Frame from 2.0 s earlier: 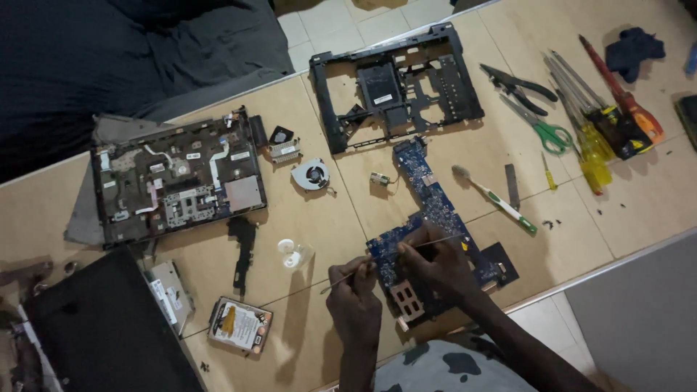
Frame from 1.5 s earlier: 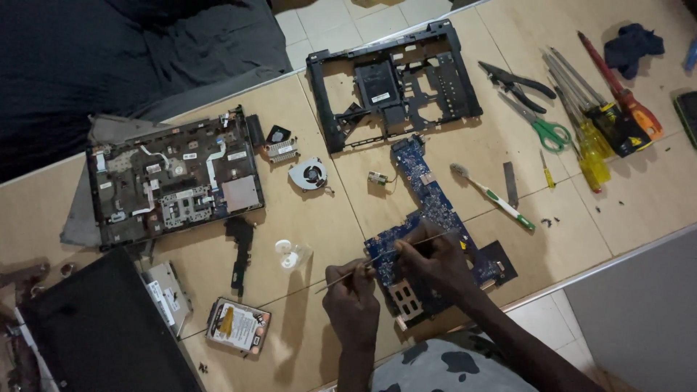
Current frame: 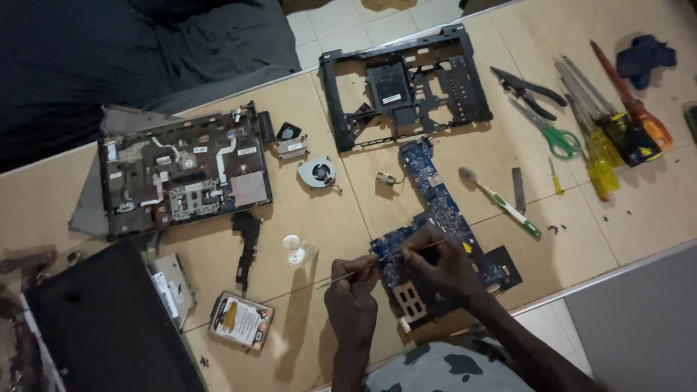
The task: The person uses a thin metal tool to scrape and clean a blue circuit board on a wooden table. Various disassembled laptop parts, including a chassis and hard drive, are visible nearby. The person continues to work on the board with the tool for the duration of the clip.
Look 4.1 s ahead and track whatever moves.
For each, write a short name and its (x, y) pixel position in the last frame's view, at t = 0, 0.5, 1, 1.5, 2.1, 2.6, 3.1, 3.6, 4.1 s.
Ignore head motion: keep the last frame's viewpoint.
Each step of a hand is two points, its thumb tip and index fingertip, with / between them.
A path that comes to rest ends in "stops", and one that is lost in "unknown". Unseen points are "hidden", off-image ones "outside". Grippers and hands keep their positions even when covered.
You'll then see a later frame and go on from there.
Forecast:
thin metal rod tool: (344, 275) (345, 275) (347, 280) (347, 282) (346, 278) (347, 276) (346, 281) (345, 288) (363, 276)
thin metal scraper tool: (423, 247) (423, 248) (422, 248) (419, 249) (419, 245) (421, 242) (423, 249) (455, 271) (450, 280)
left hand: (359, 273)/(366, 267) (366, 270)/(365, 269) (362, 271)/(366, 272) (363, 272)/(369, 272) (361, 274)/(367, 269) (361, 267)/(365, 271) (369, 265)/(369, 269) (362, 271)/(368, 270) (378, 264)/(382, 260)
right hand: (406, 251)/(412, 252) (404, 252)/(411, 255) (402, 252)/(409, 255) (401, 251)/(408, 254) (401, 249)/(408, 253) (402, 246)/(410, 253) (405, 247)/(413, 255) (422, 269)/(425, 268) (418, 267)/(428, 271)

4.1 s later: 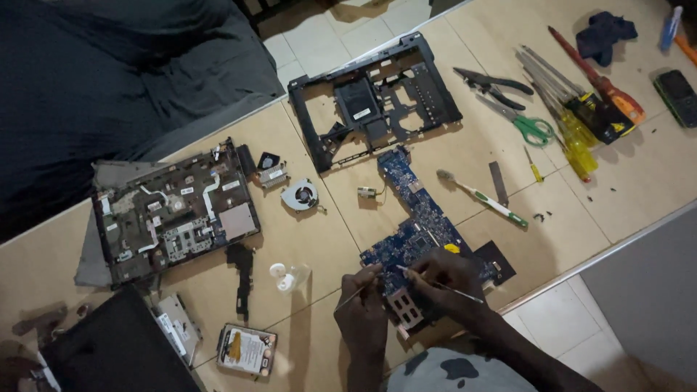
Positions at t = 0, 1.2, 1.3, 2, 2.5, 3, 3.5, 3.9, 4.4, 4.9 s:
thin metal scraper tool: (441, 285) (447, 289) (447, 287) (445, 286) (445, 286) (443, 286) (446, 292) (446, 293) (459, 283) (457, 285)
right hand: (408, 276)/(419, 279) (411, 272)/(428, 281) (411, 270)/(426, 279) (410, 272)/(428, 280) (409, 271)/(427, 280) (410, 272)/(425, 278) (410, 278)/(425, 283) (408, 280)/(424, 285) (423, 264)/(437, 276) (422, 264)/(436, 275)

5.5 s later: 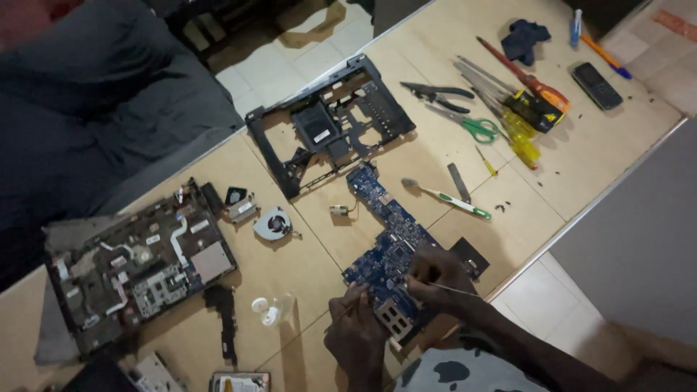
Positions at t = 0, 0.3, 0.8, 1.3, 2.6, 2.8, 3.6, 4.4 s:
thin metal rod tool: (350, 308) (329, 316) (331, 328) (335, 330) stops
thin metal scraper tool: (441, 286) (466, 271) (448, 307) (439, 316) (441, 319) (441, 318) (446, 298) (447, 298)
left hand: (364, 297)/(367, 287) (355, 294)/(356, 297) (350, 310)/(354, 308) (351, 315)/(356, 306) (353, 315)/(352, 316) stops
right hand: (408, 279)/(425, 286) (425, 263)/(443, 268) (414, 290)/(430, 300) (409, 293)/(420, 298) (411, 296)/(424, 299) (410, 295)/(423, 300) (418, 271)/(429, 282) (419, 265)/(425, 280)

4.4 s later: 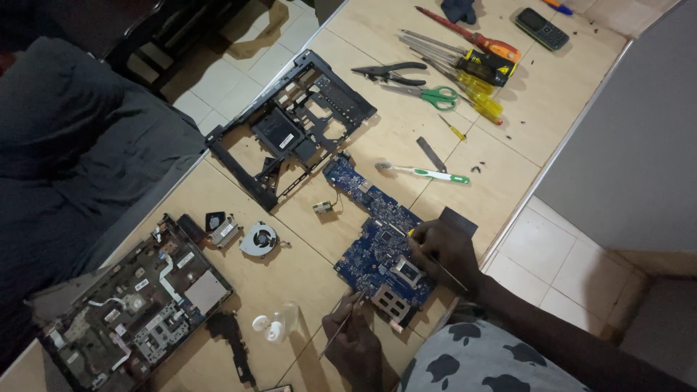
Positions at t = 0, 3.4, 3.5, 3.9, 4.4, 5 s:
thin metal rod tool: (340, 329) hidden (352, 341) (359, 308) (364, 290) (360, 288)
thin metal scraper tool: (440, 267) (475, 188) (468, 186) (429, 227) (426, 237) (423, 239)
right hand: (407, 242)/(416, 255) (448, 207)/(445, 208) (439, 212)/(436, 210) (402, 251)/(402, 248) (399, 258)/(397, 253) (401, 260)/(406, 257)

